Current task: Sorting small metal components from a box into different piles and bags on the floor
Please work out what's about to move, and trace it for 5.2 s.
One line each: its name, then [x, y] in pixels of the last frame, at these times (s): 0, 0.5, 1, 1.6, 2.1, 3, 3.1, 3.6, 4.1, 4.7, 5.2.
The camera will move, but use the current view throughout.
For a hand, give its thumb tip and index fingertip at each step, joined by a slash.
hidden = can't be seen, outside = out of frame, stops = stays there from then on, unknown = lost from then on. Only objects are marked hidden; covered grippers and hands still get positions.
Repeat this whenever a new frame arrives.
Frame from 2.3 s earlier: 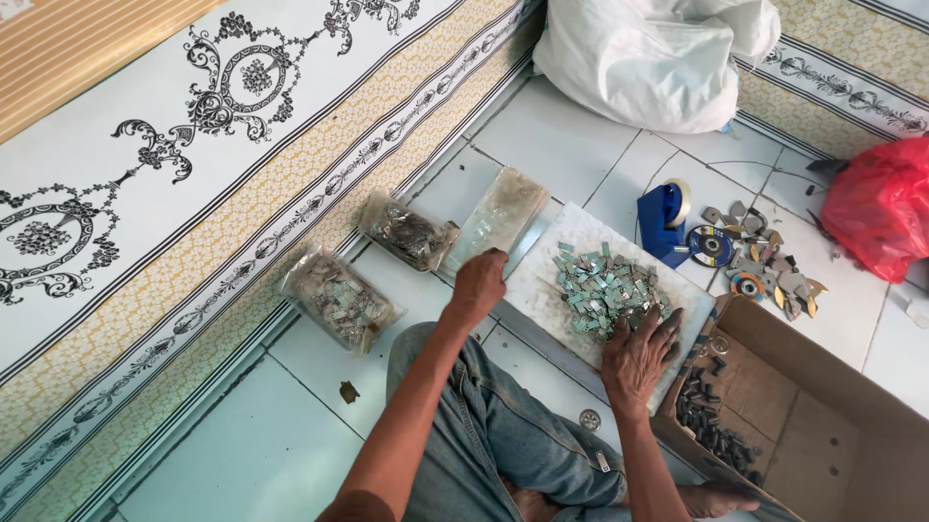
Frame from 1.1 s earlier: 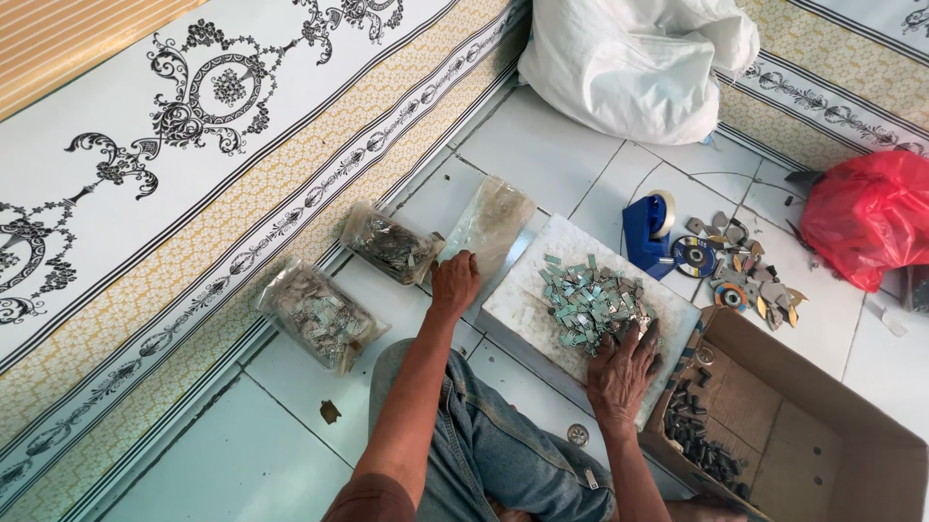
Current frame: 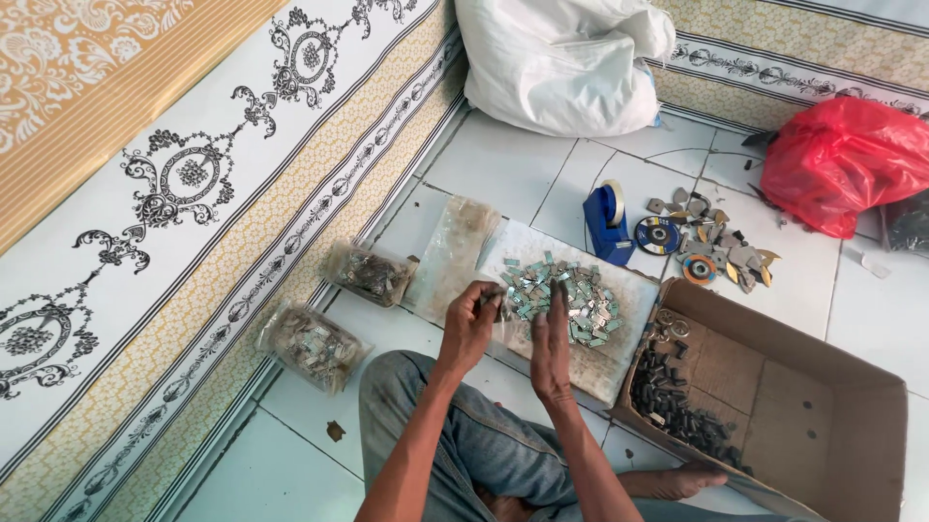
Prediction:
clear empty plastic bag: [498, 316] [535, 350] [539, 337] [534, 332] [367, 224] [356, 304] stops
clear empty plastic bag: hidden hidden hidden hidden hidden hidden hidden [447, 243] [449, 256] [530, 311] [544, 339]
left hand: [500, 297]/[506, 296] [507, 306]/[502, 297] [472, 298]/[480, 301] [492, 318]/[488, 308] [398, 261]/[398, 254] [432, 291]/[419, 314] [436, 294]/[433, 308] [425, 282]/[423, 286] [432, 276]/[429, 270] [513, 344]/[523, 338] [490, 311]/[490, 304]
right hand: [533, 313]/[552, 279] [555, 360]/[570, 361] [588, 342]/[599, 356] [589, 329]/[588, 324] [593, 328]/[584, 334] [582, 338]/[580, 337] [581, 339]/[578, 337] [582, 341]/[579, 338] [580, 340]/[582, 341] [560, 319]/[551, 314] [597, 356]/[595, 352]

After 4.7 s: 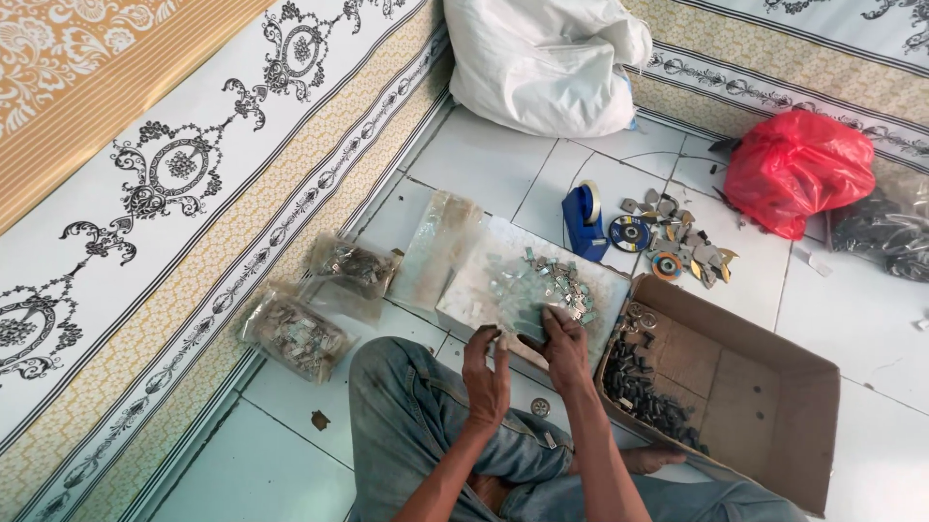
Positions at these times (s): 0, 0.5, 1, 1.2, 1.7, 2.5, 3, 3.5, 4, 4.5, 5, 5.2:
clear empty plastic bag: [517, 304] [529, 332] [536, 331] [534, 328] [526, 319] [510, 341] [519, 342] stops
bunch of small flat metal pieces: hidden hidden hidden hidden hidden hidden hidden [550, 292] [550, 287] [558, 299] [552, 273] [532, 272]
left hand: [501, 335]/[510, 330] [478, 304]/[479, 297] [485, 313]/[477, 316] [507, 325]/[494, 331] [530, 371]/[524, 360] [473, 307]/[471, 301] [500, 297]/[497, 290] [510, 275]/[505, 278] [509, 260]/[504, 263] [514, 258]/[509, 263] [528, 264]/[526, 265] [531, 263]/[529, 263]
right hand: [545, 312]/[537, 307] [580, 348]/[578, 345] [593, 342]/[609, 341] [571, 343]/[581, 336] [544, 362]/[540, 345] [495, 334]/[484, 321] [530, 319]/[551, 279] [551, 304]/[552, 289] [545, 309]/[547, 289] [557, 304]/[557, 296] [562, 274]/[571, 270] [538, 281]/[544, 270]

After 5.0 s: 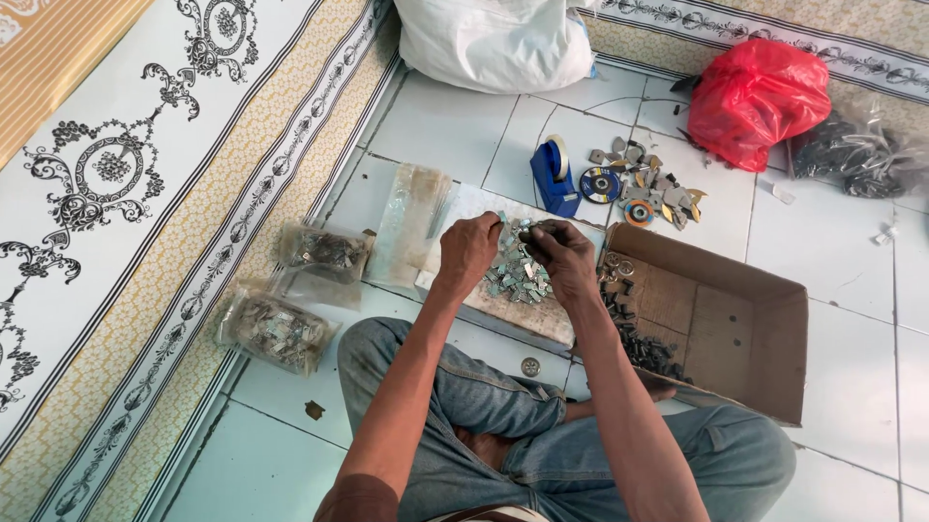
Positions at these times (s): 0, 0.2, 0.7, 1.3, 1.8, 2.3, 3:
bunch of small flat metal pieces: [524, 232] [504, 234] [502, 228] [471, 219] [473, 204] [511, 225] [513, 231]
left hand: [499, 226]/[497, 228] [502, 225]/[501, 225] [502, 220]/[499, 222] [472, 218]/[473, 221] [474, 205]/[472, 208] [511, 226]/[509, 227] [509, 226]/[511, 231]
right hand: [534, 232]/[543, 227] [511, 241]/[515, 229] [513, 242]/[502, 227] [522, 274]/[533, 247] [534, 268]/[530, 261] [556, 249]/[561, 247] [520, 254]/[510, 242]

